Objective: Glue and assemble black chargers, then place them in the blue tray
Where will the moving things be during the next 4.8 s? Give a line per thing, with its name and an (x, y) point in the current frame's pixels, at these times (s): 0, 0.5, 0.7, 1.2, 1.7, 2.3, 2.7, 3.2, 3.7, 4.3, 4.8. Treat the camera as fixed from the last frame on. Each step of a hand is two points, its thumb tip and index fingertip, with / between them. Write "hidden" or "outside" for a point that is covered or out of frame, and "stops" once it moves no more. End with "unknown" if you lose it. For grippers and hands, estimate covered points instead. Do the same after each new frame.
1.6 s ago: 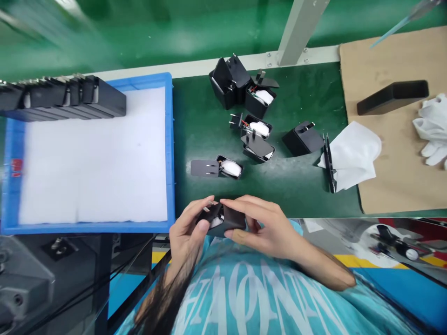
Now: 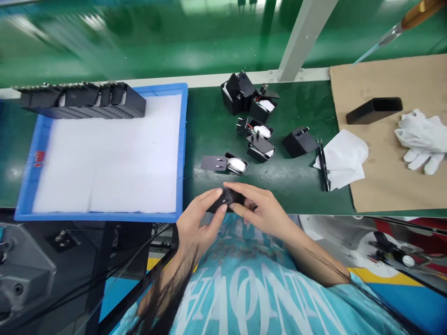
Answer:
black charger: (226, 200) (227, 203) (226, 204) (227, 202) (227, 202) (228, 197) (226, 202) (225, 204) (230, 209) (225, 204) (255, 195)
left hand: (223, 208)/(223, 193) (228, 209)/(225, 193) (228, 212)/(217, 195) (231, 210)/(226, 205) (228, 211)/(230, 206) (216, 188)/(225, 190) (220, 188)/(233, 202) (222, 190)/(237, 205) unknown
right hand: (236, 206)/(225, 187) (226, 200)/(229, 194) (227, 196)/(229, 196) (228, 197)/(230, 198) (227, 197)/(229, 197) (240, 208)/(236, 185) (235, 211)/(237, 189) (234, 213)/(238, 194) (232, 225)/(237, 203) (244, 221)/(240, 209) (253, 202)/(250, 189)

